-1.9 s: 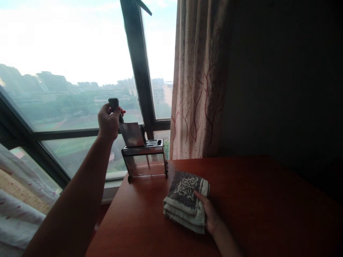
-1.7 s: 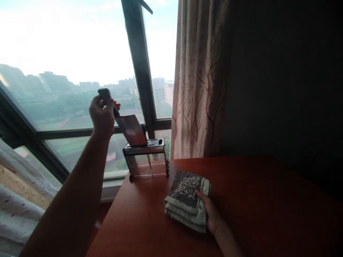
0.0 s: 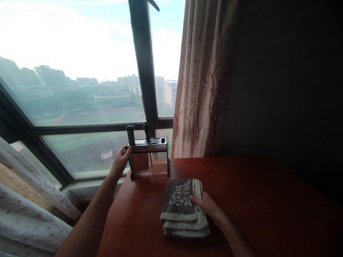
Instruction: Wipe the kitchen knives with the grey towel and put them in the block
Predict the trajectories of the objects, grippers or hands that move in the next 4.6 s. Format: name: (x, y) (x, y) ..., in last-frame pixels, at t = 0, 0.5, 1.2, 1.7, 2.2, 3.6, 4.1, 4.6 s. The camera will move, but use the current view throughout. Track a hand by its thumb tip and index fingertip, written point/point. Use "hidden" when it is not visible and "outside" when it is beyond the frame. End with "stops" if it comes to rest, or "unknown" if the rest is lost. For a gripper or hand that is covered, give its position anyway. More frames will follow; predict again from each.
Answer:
black-handled cleaver: (138, 154) (138, 154) (175, 155) (175, 156) (174, 156) (172, 142) (176, 181) (188, 181)
grey patterned towel: (184, 206) (185, 207) (185, 207) (185, 207) (185, 205) (188, 195) (193, 200) (202, 198)
clear knife block with metal frame: (150, 158) (154, 158) (185, 159) stops
left hand: (132, 148)/(132, 145) (140, 152)/(139, 144) (170, 156)/(167, 144) (163, 161)/(162, 159) (174, 135)/(169, 128) (145, 121)/(146, 124) (153, 177)/(152, 178) (164, 176)/(168, 178)
right hand: (191, 195)/(193, 196) (168, 159)/(172, 146) (199, 161)/(203, 147) (198, 190)/(201, 187) (189, 193)/(191, 185) (198, 191)/(191, 188) (205, 186)/(192, 185) (215, 182)/(205, 178)

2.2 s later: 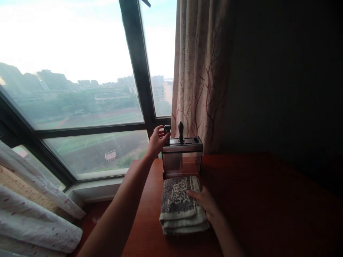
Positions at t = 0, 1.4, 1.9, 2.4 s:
black-handled cleaver: (171, 156) (166, 142) (173, 180) (184, 180)
grey patterned towel: (182, 204) (185, 195) (189, 200) (199, 197)
left hand: (170, 134)/(165, 128) (137, 122)/(138, 125) (150, 178)/(149, 178) (160, 176)/(165, 178)
right hand: (186, 192)/(189, 184) (195, 190)/(188, 188) (202, 185)/(189, 184) (212, 181)/(203, 177)

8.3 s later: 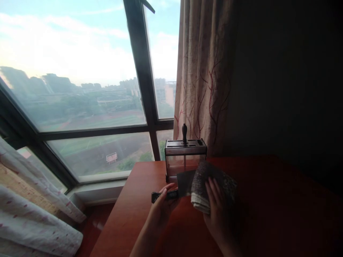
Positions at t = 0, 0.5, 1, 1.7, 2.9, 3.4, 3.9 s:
black-handled cleaver: (184, 185) (171, 197) (187, 188) (177, 201) (192, 184) (203, 208) (197, 198)
grey patterned towel: (212, 188) (198, 196) (215, 189) (206, 194) (216, 202) hidden hidden
left hand: (167, 190)/(172, 185) (174, 196)/(178, 190) (170, 193)/(175, 188) (177, 198)/(181, 191) (166, 191)/(171, 187) (173, 194)/(177, 199) (166, 189)/(173, 191)
right hand: (207, 203)/(206, 186) (193, 211)/(187, 191) (207, 202)/(207, 184) (197, 209)/(195, 188) (235, 195)/(222, 193) unknown

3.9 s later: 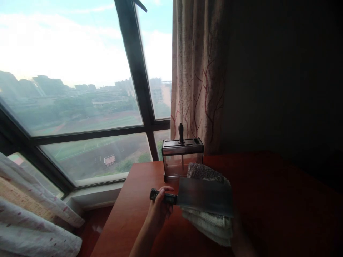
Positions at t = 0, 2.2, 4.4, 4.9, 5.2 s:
black-handled cleaver: (195, 196) (197, 204) (199, 202) (200, 203) (196, 201)
grey patterned towel: hidden hidden (196, 220) (205, 211) (210, 207)

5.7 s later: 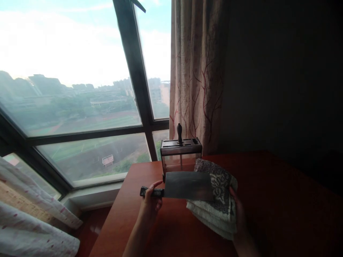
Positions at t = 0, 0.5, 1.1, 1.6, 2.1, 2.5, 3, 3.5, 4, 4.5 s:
black-handled cleaver: (181, 187) (184, 190) (179, 187) (166, 196) (180, 187) (177, 187) (170, 198) (179, 187) (181, 188) (185, 187)
grey patterned towel: (215, 198) (208, 203) (228, 189) (195, 193) (207, 186) (203, 190) (200, 194) (206, 190) (208, 188) (219, 186)
left hand: (154, 185)/(160, 181) (159, 188)/(166, 184) (158, 187)/(162, 185) (168, 190)/(172, 185) (167, 191)/(173, 185) (166, 191)/(172, 184) (169, 193)/(175, 190) (167, 192)/(173, 187) (169, 193)/(175, 190) (167, 193)/(173, 189)
right hand: (228, 186)/(213, 184) (217, 189)/(206, 187) (235, 186)/(230, 181) (190, 211)/(181, 190) (200, 198)/(195, 181) (196, 204)/(188, 188) (196, 203)/(185, 192) (203, 202)/(192, 187) (198, 203)/(195, 185) (213, 190)/(215, 185)

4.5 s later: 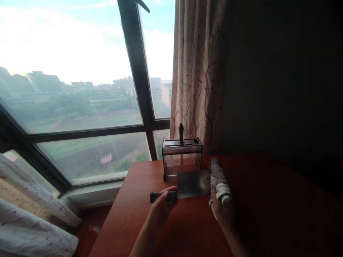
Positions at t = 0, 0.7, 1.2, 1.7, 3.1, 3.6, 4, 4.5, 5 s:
black-handled cleaver: (185, 186) (183, 186) (188, 186) (190, 191) (176, 198) (174, 200) (169, 199) (181, 195) (180, 199)
grey patterned towel: (219, 186) (221, 189) (218, 198) hidden (203, 182) (202, 191) (197, 191) (206, 191) (204, 192)
left hand: (168, 192)/(173, 188) (166, 190)/(169, 186) (166, 189)/(171, 186) (169, 191)/(174, 189) (173, 198)/(176, 190) (171, 195)/(177, 187) (172, 193)/(178, 196) stops
right hand: (213, 189)/(215, 184) (217, 190)/(219, 185) (226, 186)/(218, 185) unknown

